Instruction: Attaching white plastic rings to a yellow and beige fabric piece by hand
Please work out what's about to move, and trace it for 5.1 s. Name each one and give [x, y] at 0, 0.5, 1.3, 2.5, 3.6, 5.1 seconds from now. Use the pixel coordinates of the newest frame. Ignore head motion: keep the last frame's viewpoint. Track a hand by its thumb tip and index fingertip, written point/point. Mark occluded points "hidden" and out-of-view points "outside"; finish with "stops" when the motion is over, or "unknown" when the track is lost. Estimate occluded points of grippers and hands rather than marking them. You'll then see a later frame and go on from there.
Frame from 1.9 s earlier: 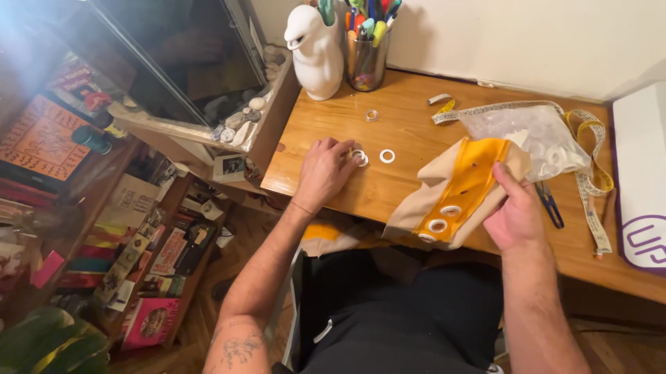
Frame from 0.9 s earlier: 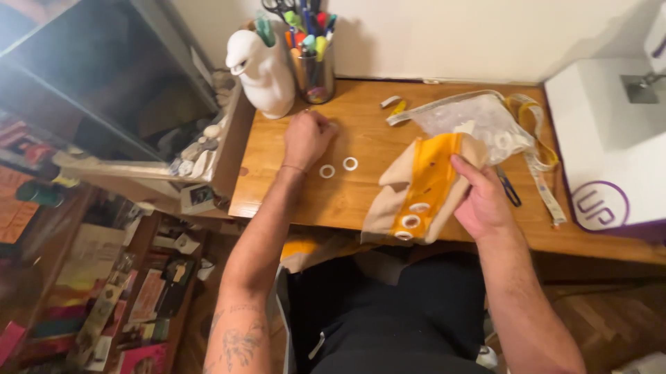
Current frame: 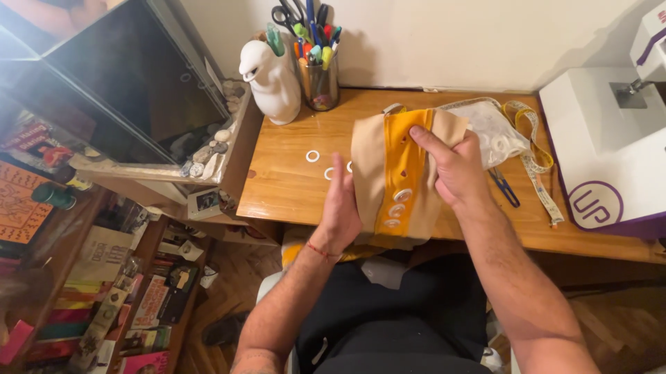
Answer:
yellow and beige fabric piece: [404, 175] [403, 174] [399, 185] [395, 192] [407, 201] [414, 203]
white plastic ring: [312, 156] [312, 156] [312, 156] [312, 156] [311, 156] [418, 187]
clear plastic eyelet: hidden hidden hidden [398, 174] [415, 178] hidden
left hand: [337, 154]/[392, 158] [398, 157]/[393, 171] [389, 169]/[392, 168] [393, 165]/[389, 169] [319, 159]/[311, 152] [404, 197]/[416, 197]
right hand: [404, 131]/[415, 116] [405, 131]/[414, 120] [413, 144]/[418, 133] [422, 169]/[389, 177] [440, 175]/[429, 170] [419, 180]/[417, 186]

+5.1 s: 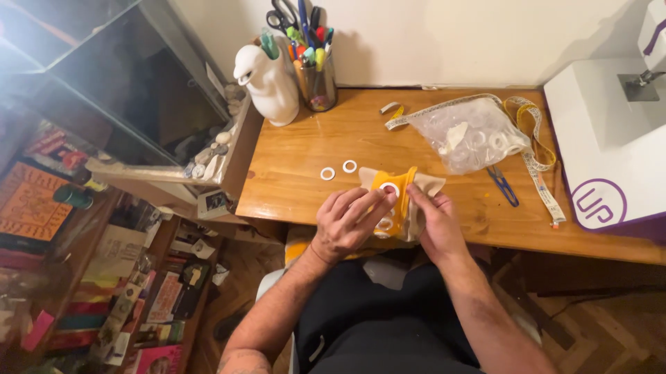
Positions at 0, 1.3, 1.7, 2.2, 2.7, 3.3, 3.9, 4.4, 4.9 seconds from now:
yellow and beige fabric piece: [400, 206] [399, 200] [400, 198] [393, 199] [389, 205] [387, 210] [386, 215] [383, 216] [387, 207]
white plastic ring: [389, 190] [392, 194] [392, 193] [385, 191] [383, 199] [380, 209] [378, 222] [374, 223] [378, 211]
left hand: [383, 200]/[395, 199] [394, 188]/[387, 205] [393, 182]/[395, 191] [388, 185]/[392, 192] [386, 190]/[387, 198] [389, 204]/[380, 211] [374, 224]/[372, 224] [370, 225]/[369, 224] [377, 212]/[380, 207]
right hand: [404, 182]/[403, 188] [399, 196]/[405, 179] [396, 196]/[406, 177] [387, 195]/[393, 198] [388, 201]/[389, 188] [387, 207]/[384, 190] [381, 226]/[386, 198] [375, 228]/[375, 204] [383, 224]/[380, 202]

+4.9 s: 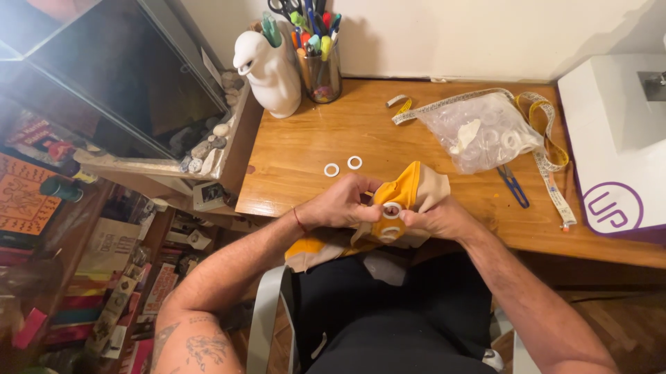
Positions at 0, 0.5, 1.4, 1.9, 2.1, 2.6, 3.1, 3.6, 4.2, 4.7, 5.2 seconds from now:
white plastic ring: [391, 210] [394, 199] [393, 200] [394, 203] [398, 201] [392, 194] [396, 193] [397, 194] [394, 190] [393, 193] [394, 196]
left hand: [390, 210]/[393, 205] [386, 200]/[384, 198] [389, 204]/[390, 199] [389, 202]/[384, 206] [387, 206]/[394, 202] [395, 199]/[387, 199] [393, 198]/[381, 206] [393, 202]/[383, 212] [389, 197]/[369, 207] [387, 198]/[377, 205] [383, 200]/[377, 209]
right hand: [393, 221]/[390, 197] [395, 208]/[393, 183] [392, 205]/[396, 202] [394, 199]/[391, 193] [401, 204]/[395, 185] [395, 201]/[396, 177] [395, 192]/[395, 186] [399, 189]/[397, 183] [391, 186]/[393, 180] [389, 189]/[390, 182] [390, 191]/[387, 185]

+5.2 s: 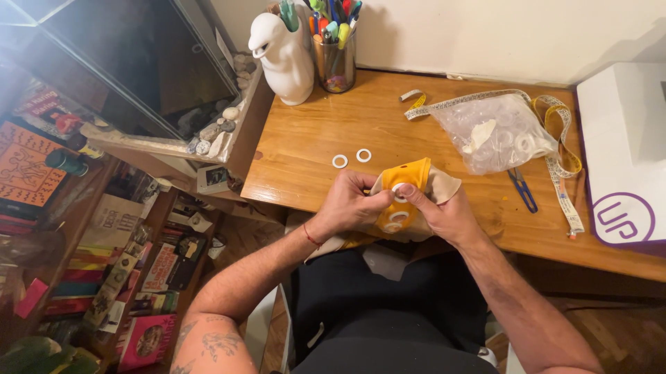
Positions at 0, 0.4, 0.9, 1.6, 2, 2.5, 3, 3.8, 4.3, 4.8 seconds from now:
yellow and beige fabric piece: [405, 198] [405, 196] [404, 196] [401, 196] [398, 198] [399, 196] [400, 197] [407, 195] [407, 197] [425, 212]
white plastic ring: [401, 192] [402, 192] [399, 192] [397, 190] [394, 190] [395, 186] [396, 188] [404, 196] [402, 208] [426, 231]
left hand: [389, 196]/[383, 204] [392, 197]/[391, 202] [394, 196]/[389, 201] [398, 195]/[391, 193] [398, 194]/[390, 191] [403, 193]/[393, 188] [401, 193]/[395, 193] [413, 189]/[408, 197] [409, 203]/[391, 186] [349, 177]/[342, 169]
right hand: [398, 187]/[396, 181] [399, 185]/[397, 179] [396, 186]/[395, 180] [397, 185]/[398, 180] [393, 184]/[394, 183] [395, 180]/[395, 176] [392, 194]/[396, 180] [405, 175]/[407, 179] [415, 166]/[417, 174] [439, 189]/[444, 194]

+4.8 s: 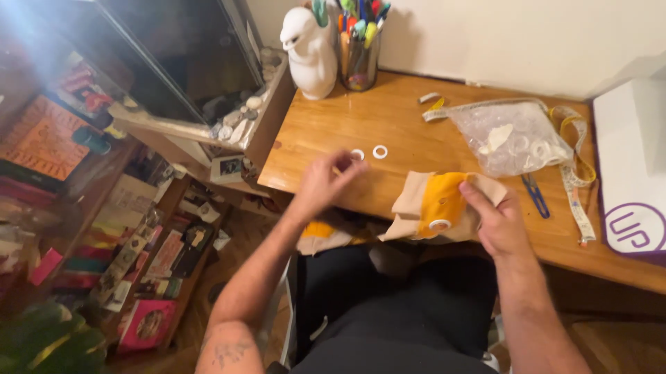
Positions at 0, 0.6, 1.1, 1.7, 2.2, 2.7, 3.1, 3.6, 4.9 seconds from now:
yellow and beige fabric piece: [439, 206] [461, 227] [511, 225] [502, 223] [501, 219] [431, 195] [417, 187] [429, 186] [421, 190]
white plastic ring: [439, 224] [480, 232] [508, 238] [503, 232] [501, 227] [459, 210] [423, 196] [439, 196] [420, 197]
left hand: [366, 169]/[359, 162] [404, 153]/[408, 144] [486, 171]/[477, 165] [494, 179]/[479, 169] [466, 176]/[453, 168] [427, 189]/[423, 183] [425, 179]/[417, 161] [370, 150]/[428, 154] [407, 170]/[409, 161]
right hand: [455, 184]/[460, 189] [484, 214]/[482, 207] [546, 200]/[544, 195] [547, 196]/[541, 193] [541, 192]/[540, 190] [446, 162]/[445, 159] [419, 157]/[436, 147] [432, 152]/[444, 147] [428, 157]/[441, 155]

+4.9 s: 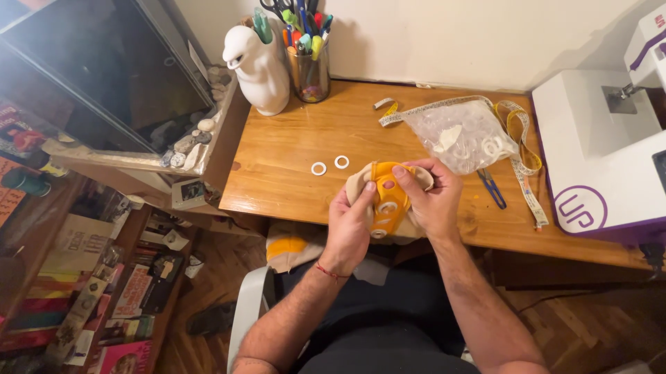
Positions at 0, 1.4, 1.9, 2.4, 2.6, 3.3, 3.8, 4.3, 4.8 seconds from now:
yellow and beige fabric piece: [388, 201] [389, 204] [408, 205] [397, 200] [405, 199] [407, 203] [403, 207] stops
white plastic ring: [388, 208] [387, 213] [405, 209] [393, 205] stops
white plastic ring: [318, 168] [318, 168] [322, 168] [381, 180] [395, 182] [399, 187] stops
clear plastic eyelet: [388, 185] [391, 193] [415, 185] [400, 183] hidden hidden hidden hidden hidden
left hand: [372, 182]/[374, 172] [378, 181]/[377, 185] [322, 172]/[315, 165] [383, 188]/[375, 177] [389, 195]/[397, 192] [395, 190]/[385, 175] [395, 186]/[397, 177] [386, 188]/[395, 175] [398, 190]/[402, 167]
right hand: [391, 167]/[403, 164] [396, 179]/[399, 179] [436, 174]/[431, 176] [420, 172]/[420, 171] [420, 174]/[420, 175] [398, 187]/[407, 175] [398, 192]/[407, 182] [399, 191]/[406, 174] [402, 187]/[407, 172]

